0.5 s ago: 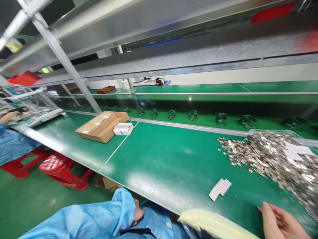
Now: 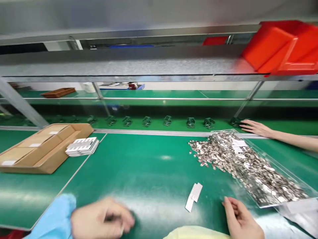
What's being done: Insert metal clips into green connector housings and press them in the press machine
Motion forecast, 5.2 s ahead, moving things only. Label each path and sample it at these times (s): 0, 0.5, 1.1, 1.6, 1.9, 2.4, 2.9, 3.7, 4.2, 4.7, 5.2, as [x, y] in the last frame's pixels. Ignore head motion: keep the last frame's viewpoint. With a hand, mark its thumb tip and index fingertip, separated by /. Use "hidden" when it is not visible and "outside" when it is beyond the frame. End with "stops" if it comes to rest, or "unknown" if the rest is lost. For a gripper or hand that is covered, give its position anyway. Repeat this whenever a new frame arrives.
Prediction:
green connector housing: [167, 121] [167, 121] [168, 118] [155, 161] [152, 166] [159, 180] [171, 200] [172, 210] [174, 219] [174, 191] [187, 174]
left hand: [123, 228]/[130, 227] [150, 120]/[140, 114] [173, 121]/[167, 115] [158, 168]/[151, 145] [156, 173]/[156, 155] [161, 195]/[164, 170] [172, 216]/[171, 190] [171, 211]/[173, 200] [175, 220]/[177, 209] [177, 200]/[173, 186] [189, 181]/[183, 168]
right hand: [223, 200]/[225, 201] [222, 197]/[225, 203] [217, 178]/[217, 184] [207, 166]/[206, 167] [209, 184]/[206, 181] [197, 218]/[194, 214] [183, 215]/[181, 219] [175, 213]/[177, 215] [178, 221]/[186, 228] [199, 209]/[198, 188] [206, 223]/[204, 213]

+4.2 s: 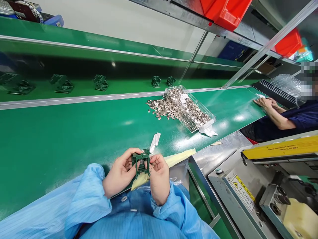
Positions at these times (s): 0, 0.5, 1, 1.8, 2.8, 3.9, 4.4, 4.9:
green connector housing: [141, 163] [139, 143] [148, 126] [162, 145] [163, 146] [175, 146] [176, 146] [171, 144]
strip of metal clips: [155, 141] [155, 141] [156, 143] [164, 157] [166, 163] [161, 169] stops
left hand: [143, 163]/[143, 155] [142, 149]/[137, 140] [152, 131]/[145, 123] [165, 151]/[161, 141] [167, 153]/[162, 144] [179, 153]/[174, 143] [180, 155]/[174, 144] [176, 153]/[170, 143]
right hand: [145, 162]/[151, 163] [160, 147]/[159, 134] [164, 153]/[163, 148] [173, 153]/[168, 150] [176, 169]/[176, 158] [160, 181]/[158, 179] [160, 178]/[159, 176] [160, 175]/[156, 177]

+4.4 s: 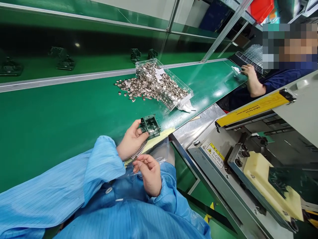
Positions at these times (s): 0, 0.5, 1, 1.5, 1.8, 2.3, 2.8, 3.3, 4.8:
green connector housing: [150, 126] [144, 125] [118, 131] [146, 127] [155, 129] [154, 128] [155, 130] [155, 131] [120, 117]
strip of metal clips: [140, 150] [137, 151] [135, 151] [134, 157] [137, 157] [139, 156] [136, 163] [137, 161] [138, 155]
left hand: [155, 134]/[148, 124] [150, 132]/[144, 124] [126, 137]/[121, 128] [150, 134]/[144, 123] [159, 136]/[155, 124] [158, 136]/[153, 125] [159, 138]/[154, 127] [157, 138]/[154, 127] [120, 124]/[118, 114]
right hand: [137, 161]/[137, 159] [136, 159]/[134, 161] [142, 153]/[142, 142] [132, 165]/[133, 162] [138, 160]/[137, 160] [138, 158]/[137, 161] [138, 158]/[138, 162] [137, 158]/[138, 162] [141, 158]/[137, 160]

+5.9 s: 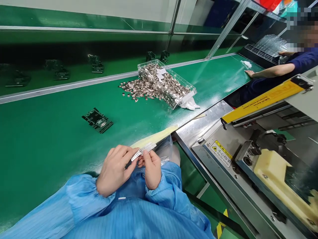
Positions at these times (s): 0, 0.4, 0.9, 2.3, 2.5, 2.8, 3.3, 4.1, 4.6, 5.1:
strip of metal clips: [143, 151] [141, 150] [139, 156] [132, 148] [133, 148] [133, 149] [135, 145] [132, 144] stops
left hand: [136, 158]/[139, 150] [137, 158]/[140, 150] [145, 150]/[140, 159] [143, 151]/[143, 151] [142, 153]/[142, 151] [142, 154]/[141, 153] [140, 152]/[140, 151] [139, 152]/[138, 156] [138, 151]/[138, 153] [139, 151]/[137, 153]
right hand: [145, 150]/[140, 156] [144, 149]/[140, 157] [145, 151]/[139, 160] [136, 152]/[139, 154] [138, 155]/[137, 155] [137, 155]/[136, 156] [141, 155]/[139, 152] [139, 158]/[139, 155] [137, 152]/[138, 149] [138, 152]/[136, 151]

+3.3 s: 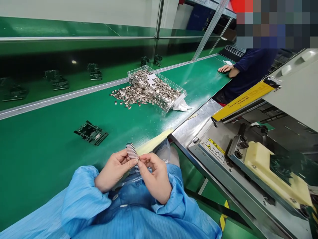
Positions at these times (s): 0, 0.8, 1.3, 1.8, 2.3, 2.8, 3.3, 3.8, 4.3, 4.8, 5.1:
green connector housing: [91, 133] [91, 133] [91, 133] [91, 133] [91, 133] [91, 133] [91, 133] [91, 133] [87, 130] [137, 153] [139, 154]
strip of metal clips: [133, 156] [131, 156] [130, 154] [131, 155] [133, 157] [130, 151] [124, 146] stops
left hand: [138, 161]/[139, 159] [138, 161]/[137, 164] [137, 159]/[137, 161] [137, 160]/[136, 161] [137, 162]/[137, 164] [136, 155]/[136, 154] [131, 146]/[124, 141] [94, 150]/[67, 128] [96, 140]/[83, 127] [135, 168]/[130, 149] [137, 170]/[131, 152]
right hand: [140, 163]/[138, 161] [138, 166]/[137, 163] [135, 160]/[137, 157] [136, 160]/[134, 159] [135, 165]/[136, 162] [134, 159]/[136, 157] [148, 143]/[148, 144] [142, 149]/[145, 148] [137, 157]/[141, 154] [143, 159]/[140, 159] [140, 159]/[135, 156]

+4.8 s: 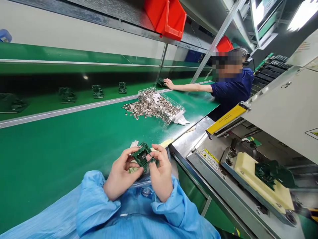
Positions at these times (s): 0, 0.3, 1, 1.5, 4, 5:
green connector housing: [143, 155] [144, 157] [150, 162] [309, 215] [256, 175] hidden
green connector housing: [268, 173] [268, 173] [268, 173] [268, 173] [189, 163] [166, 98]
left hand: [142, 167]/[138, 150] [143, 169]/[139, 153] [150, 174]/[149, 155] [261, 179]/[258, 159] [190, 166]/[197, 157] [166, 103]/[164, 93]
right hand: [150, 158]/[147, 157] [148, 157]/[144, 155] [159, 163]/[163, 160] outside outside unknown

